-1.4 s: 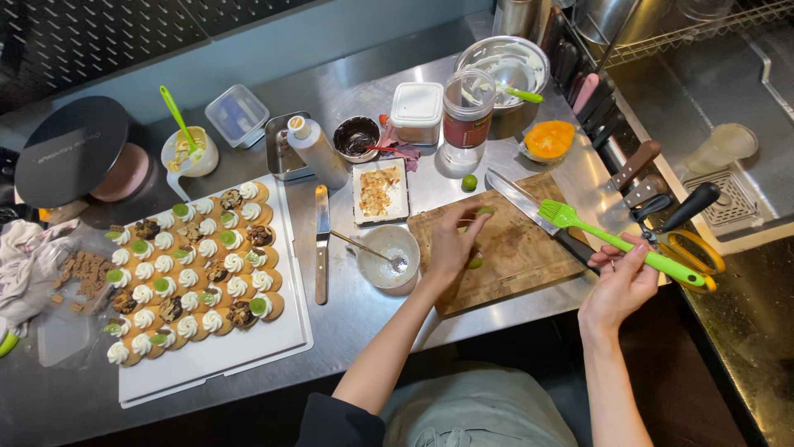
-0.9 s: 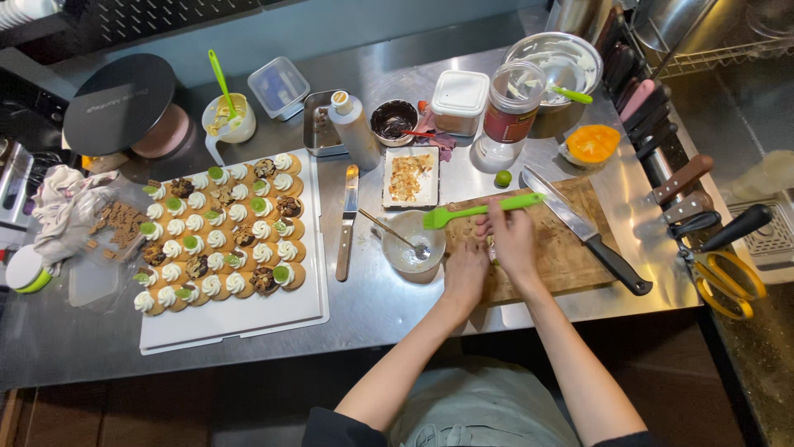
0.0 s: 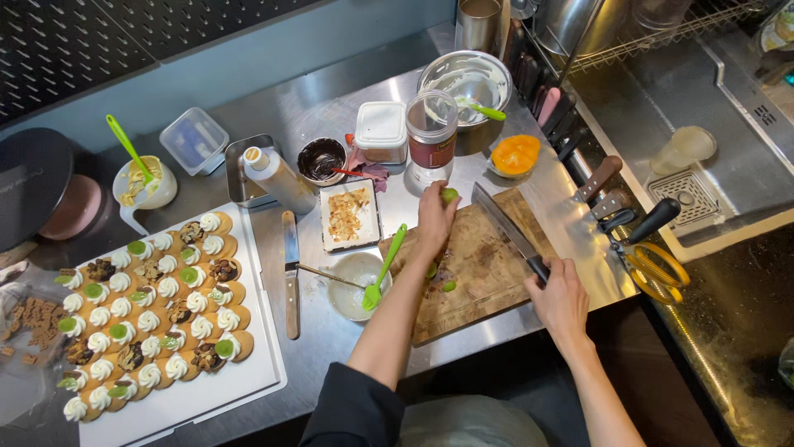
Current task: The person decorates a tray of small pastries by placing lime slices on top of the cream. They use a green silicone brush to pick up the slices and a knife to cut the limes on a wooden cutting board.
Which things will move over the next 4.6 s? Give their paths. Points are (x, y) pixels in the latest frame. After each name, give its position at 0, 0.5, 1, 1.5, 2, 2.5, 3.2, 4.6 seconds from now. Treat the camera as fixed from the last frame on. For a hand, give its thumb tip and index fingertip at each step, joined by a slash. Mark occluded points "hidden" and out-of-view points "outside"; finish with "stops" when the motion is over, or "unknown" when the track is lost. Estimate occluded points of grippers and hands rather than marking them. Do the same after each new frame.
large black-handled knife: (515, 236) (502, 265) (502, 278) (487, 250) (480, 240) (483, 246) (526, 238) (543, 209)
small whole lime: (448, 195) (471, 245) (479, 243) (478, 244) (479, 243) (481, 241) hidden (443, 238)
thin lime slice: hidden hidden hidden hidden hidden hidden (495, 237) (284, 266)
left hand: (461, 203)/(449, 188) (477, 255)/(474, 237) (479, 251)/(479, 237) (476, 250)/(478, 239) (476, 249)/(479, 238) (477, 249)/(480, 239) (496, 243)/(489, 230) (278, 272)/(280, 259)
right hand: (534, 280)/(543, 268) (522, 301)/(513, 317) (516, 316)/(527, 334) (497, 282)/(503, 301) (491, 268)/(499, 289) (492, 274)/(499, 294) (528, 267)/(547, 269) (362, 256)/(383, 261)

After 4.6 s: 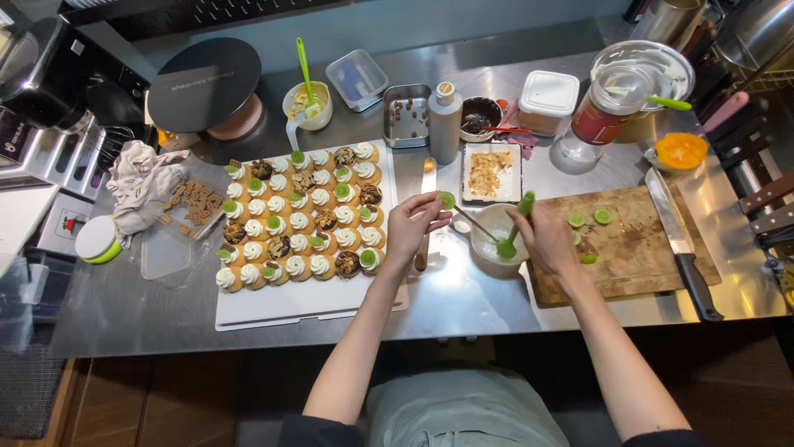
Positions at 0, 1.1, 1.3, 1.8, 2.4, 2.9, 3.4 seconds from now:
green silicone brush: (516, 225) (410, 173) (417, 162) (411, 149) (421, 136) (482, 179) (516, 202)
thin lime slice: (445, 200) (377, 192) (372, 185) (371, 170) (362, 143) (373, 151) (375, 156)
left hand: (441, 203)/(440, 194) (377, 200)/(377, 183) (372, 194)/(373, 177) (366, 178)/(371, 165) (358, 149)/(363, 136) (376, 148)/(372, 144) (378, 154)/(376, 149)
right hand: (509, 212)/(524, 223) (424, 158)/(429, 165) (434, 157)/(429, 158) (439, 142)/(435, 146) (444, 127)/(440, 137) (506, 175)/(495, 182) (547, 205)/(537, 210)

